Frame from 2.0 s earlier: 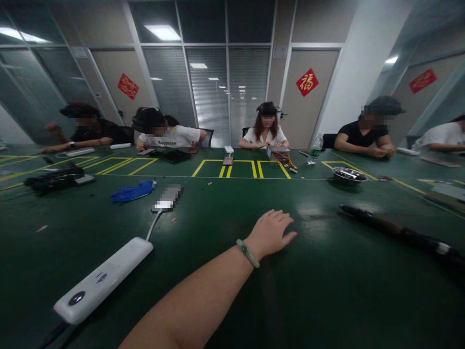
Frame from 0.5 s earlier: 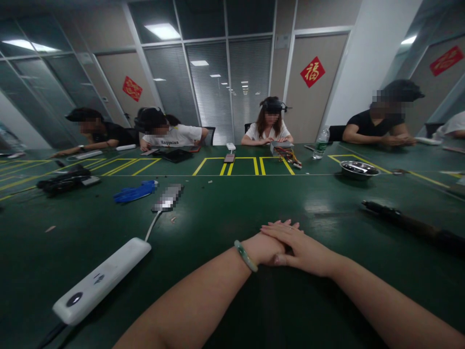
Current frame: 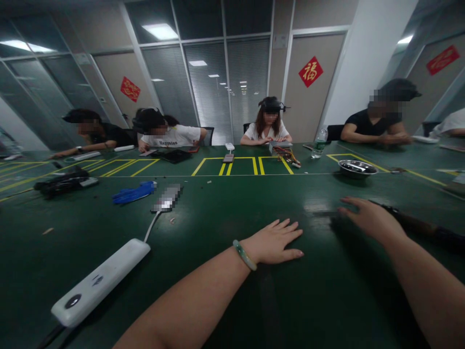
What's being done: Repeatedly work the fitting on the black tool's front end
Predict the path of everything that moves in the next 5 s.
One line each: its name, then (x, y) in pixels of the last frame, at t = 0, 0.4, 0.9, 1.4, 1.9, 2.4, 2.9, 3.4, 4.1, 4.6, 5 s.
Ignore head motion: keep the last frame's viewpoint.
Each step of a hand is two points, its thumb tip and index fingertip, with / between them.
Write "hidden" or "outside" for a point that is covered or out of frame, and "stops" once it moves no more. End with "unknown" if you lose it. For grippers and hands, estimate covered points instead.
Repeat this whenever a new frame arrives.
black corded electric screwdriver: (417, 226) (379, 219) (349, 214) (287, 220) (266, 224) (258, 217) (258, 217) (255, 217) stops
left hand: (304, 256)/(305, 231) (305, 255)/(306, 231) (307, 249)/(306, 215) (295, 234)/(298, 209) (275, 236)/(278, 222) (279, 233)/(282, 218) (281, 227)/(282, 222) stops

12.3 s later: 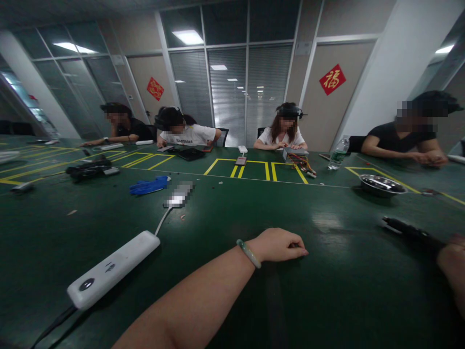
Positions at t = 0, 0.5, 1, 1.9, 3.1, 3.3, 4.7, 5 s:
black corded electric screwdriver: hidden (293, 229) (286, 230) (268, 229) (266, 222) (265, 222) (260, 225) (259, 225)
left hand: (307, 255)/(305, 253) (308, 230)/(305, 220) (302, 233)/(291, 225) (296, 246)/(297, 225) (297, 239)/(295, 234) stops

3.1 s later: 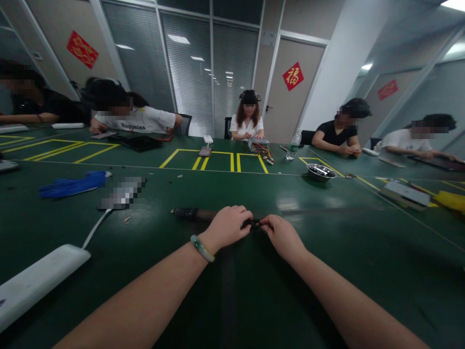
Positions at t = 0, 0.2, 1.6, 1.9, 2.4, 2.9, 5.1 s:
black corded electric screwdriver: (214, 216) (213, 217) (209, 220) (209, 220) (208, 217) (206, 216) (383, 224)
right hand: (265, 227)/(261, 224) (264, 226)/(261, 225) (261, 225)/(257, 223) (259, 226)/(257, 225) (259, 224)/(256, 225) (260, 224)/(258, 225) (224, 262)/(212, 230)

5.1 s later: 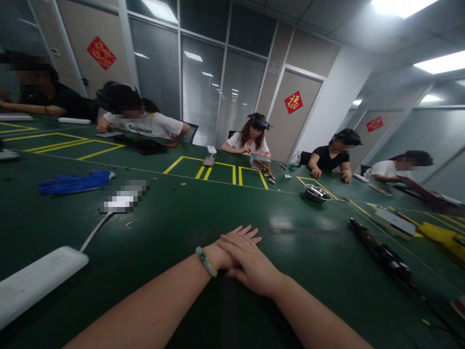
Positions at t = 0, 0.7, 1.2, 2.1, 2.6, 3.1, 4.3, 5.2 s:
black corded electric screwdriver: (378, 249) (378, 249) (378, 249) (370, 243) (325, 222) (211, 241) (212, 237) (219, 239)
right hand: (228, 278)/(219, 243) (234, 276)/(220, 247) (348, 231)/(372, 232) (371, 242)/(400, 257) (338, 235)/(345, 227) (242, 236)/(237, 228) (273, 224)/(274, 230) (268, 247)/(265, 246)

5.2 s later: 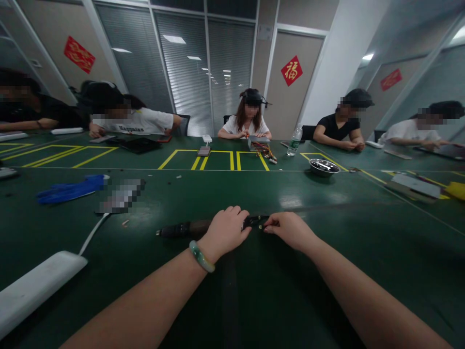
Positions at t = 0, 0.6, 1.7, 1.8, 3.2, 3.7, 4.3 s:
black corded electric screwdriver: (205, 228) (207, 226) (212, 219) stops

